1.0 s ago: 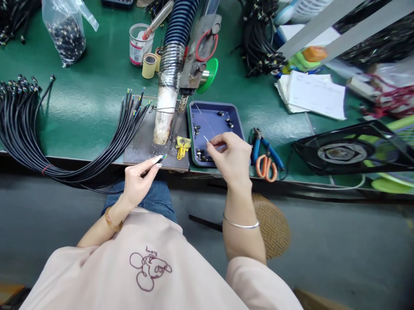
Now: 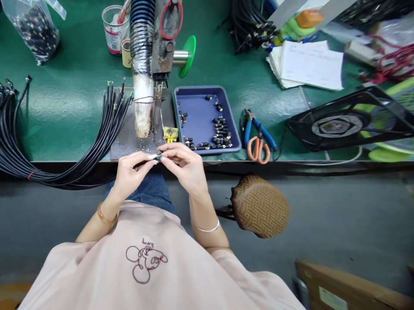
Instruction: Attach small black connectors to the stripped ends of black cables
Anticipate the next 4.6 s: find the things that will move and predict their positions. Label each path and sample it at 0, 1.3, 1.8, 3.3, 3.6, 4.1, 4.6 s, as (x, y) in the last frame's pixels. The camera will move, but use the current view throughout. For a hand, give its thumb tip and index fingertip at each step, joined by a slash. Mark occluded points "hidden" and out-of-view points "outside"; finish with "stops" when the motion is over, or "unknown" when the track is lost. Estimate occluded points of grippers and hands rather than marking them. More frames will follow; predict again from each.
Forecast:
black cable with stripped end: (146, 161) (150, 158) (144, 154) (144, 147) (144, 148) (144, 153) (143, 154)
small black connector: (161, 154) (163, 154) (161, 151) (158, 144) (159, 145) (157, 150) (157, 150)
thin silver solder wire: (162, 122) (169, 117) (165, 119) (167, 117) (166, 116) (166, 119) (164, 121)
left hand: (156, 161)/(158, 163) (164, 159)/(156, 160) (159, 155)/(150, 159) (159, 148)/(152, 150) (160, 149)/(153, 150) (161, 154)/(151, 157) (158, 155)/(151, 158)
right hand: (160, 158)/(160, 160) (168, 158)/(164, 162) (167, 154)/(169, 158) (161, 150)/(162, 157) stops

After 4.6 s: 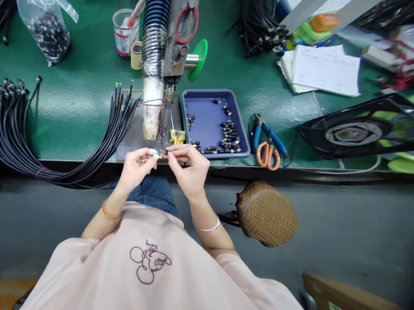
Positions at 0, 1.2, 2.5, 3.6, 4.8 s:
black cable with stripped end: (150, 156) (151, 163) (165, 167) (152, 162) (153, 171)
small black connector: (164, 152) (169, 154) (183, 161) (164, 156) (170, 168)
thin silver solder wire: (173, 123) (177, 121) (181, 118) (176, 125) (174, 128)
left hand: (165, 157)/(158, 160) (165, 163)/(163, 164) (177, 167)/(174, 174) (165, 163)/(161, 168) (165, 172)/(167, 171)
right hand: (169, 154)/(170, 159) (172, 158)/(168, 156) (182, 156)/(181, 161) (169, 165)/(165, 171) (173, 164)/(175, 168)

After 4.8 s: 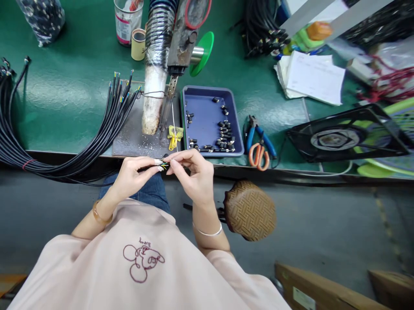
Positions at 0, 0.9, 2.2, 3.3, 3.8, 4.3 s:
black cable with stripped end: (149, 167) (147, 165) (145, 157) (146, 149) (146, 153) (145, 154)
small black connector: (167, 164) (164, 158) (160, 152) (163, 143) (163, 146) (163, 146)
left hand: (162, 168)/(163, 167) (159, 165)/(160, 165) (155, 156)/(153, 163) (156, 147)/(155, 152) (157, 150)/(154, 158) (157, 154)/(160, 156)
right hand: (171, 161)/(172, 165) (167, 157)/(169, 161) (165, 155)/(163, 162) (165, 149)/(163, 154) stops

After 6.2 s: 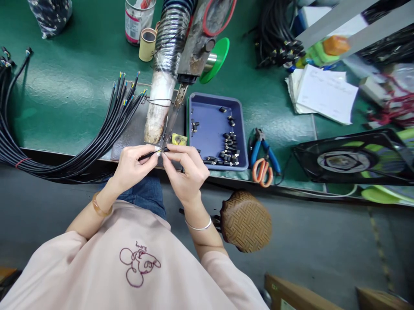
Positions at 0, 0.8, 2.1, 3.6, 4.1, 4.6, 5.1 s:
black cable with stripped end: (146, 156) (148, 166) (148, 170) (145, 157) (145, 154) stops
small black connector: (165, 150) (170, 161) (164, 166) (163, 154) (165, 149) stops
thin silver solder wire: (166, 128) (190, 124) (184, 130) (181, 127) stops
left hand: (157, 154)/(159, 157) (158, 165)/(162, 168) (152, 171)/(156, 170) (159, 158)/(154, 161) (160, 153)/(154, 158) stops
right hand: (165, 154)/(163, 160) (178, 159)/(175, 159) (165, 167)/(162, 166) (166, 158)/(165, 164) (166, 154)/(165, 158) (168, 155)/(168, 161) (166, 159)/(166, 166)

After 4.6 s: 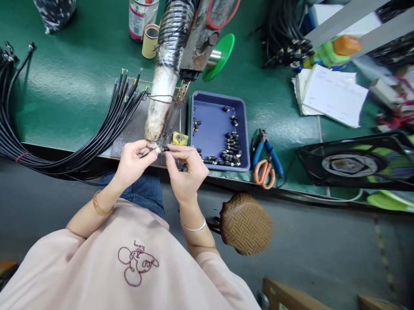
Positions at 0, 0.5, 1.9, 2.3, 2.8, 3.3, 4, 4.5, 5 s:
black cable with stripped end: (145, 152) (145, 151) (144, 167) (145, 167) (144, 164) (145, 156) (144, 155) (148, 169) (145, 168)
small black connector: (165, 149) (165, 148) (159, 166) (162, 166) (163, 159) (164, 150) (164, 151) (167, 164) (165, 164)
thin silver solder wire: (180, 124) (179, 123) (172, 140) (171, 140) (186, 124) (180, 123) (179, 125) (182, 124) (179, 128)
left hand: (162, 152)/(154, 156) (163, 150)/(154, 155) (158, 171)/(154, 174) (156, 171)/(153, 173) (155, 165)/(152, 169) (157, 154)/(154, 162) (158, 155)/(155, 161) (163, 168)/(160, 174) (165, 169)/(158, 169)
right hand: (167, 153)/(167, 158) (165, 156)/(165, 164) (161, 171)/(161, 175) (160, 171)/(161, 176) (205, 166)/(212, 160) (166, 158)/(166, 163) (165, 160)/(164, 167) (171, 159)/(175, 164) (175, 160)/(174, 164)

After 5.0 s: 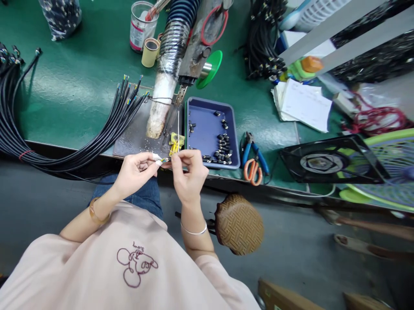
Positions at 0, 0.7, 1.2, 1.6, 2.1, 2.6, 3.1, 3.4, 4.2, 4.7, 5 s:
black cable with stripped end: (148, 164) (146, 167) (145, 168) (150, 172) (143, 168) (146, 158) (146, 153) stops
small black connector: (166, 160) (167, 156) (166, 157) (168, 160) (166, 161) (165, 154) (166, 148) stops
left hand: (166, 164)/(160, 166) (159, 165)/(159, 167) (157, 166)/(159, 168) (159, 168)/(163, 169) (159, 169)/(161, 167) (160, 160)/(160, 159) (161, 154)/(159, 154) stops
right hand: (175, 157)/(174, 161) (168, 163)/(165, 167) (165, 167)/(161, 171) (167, 165)/(166, 170) (181, 163)/(180, 162) (168, 160)/(168, 164) (169, 156)/(170, 163) (168, 156)/(170, 162) (167, 155)/(168, 162) (168, 153)/(167, 160) (166, 157)/(166, 164)

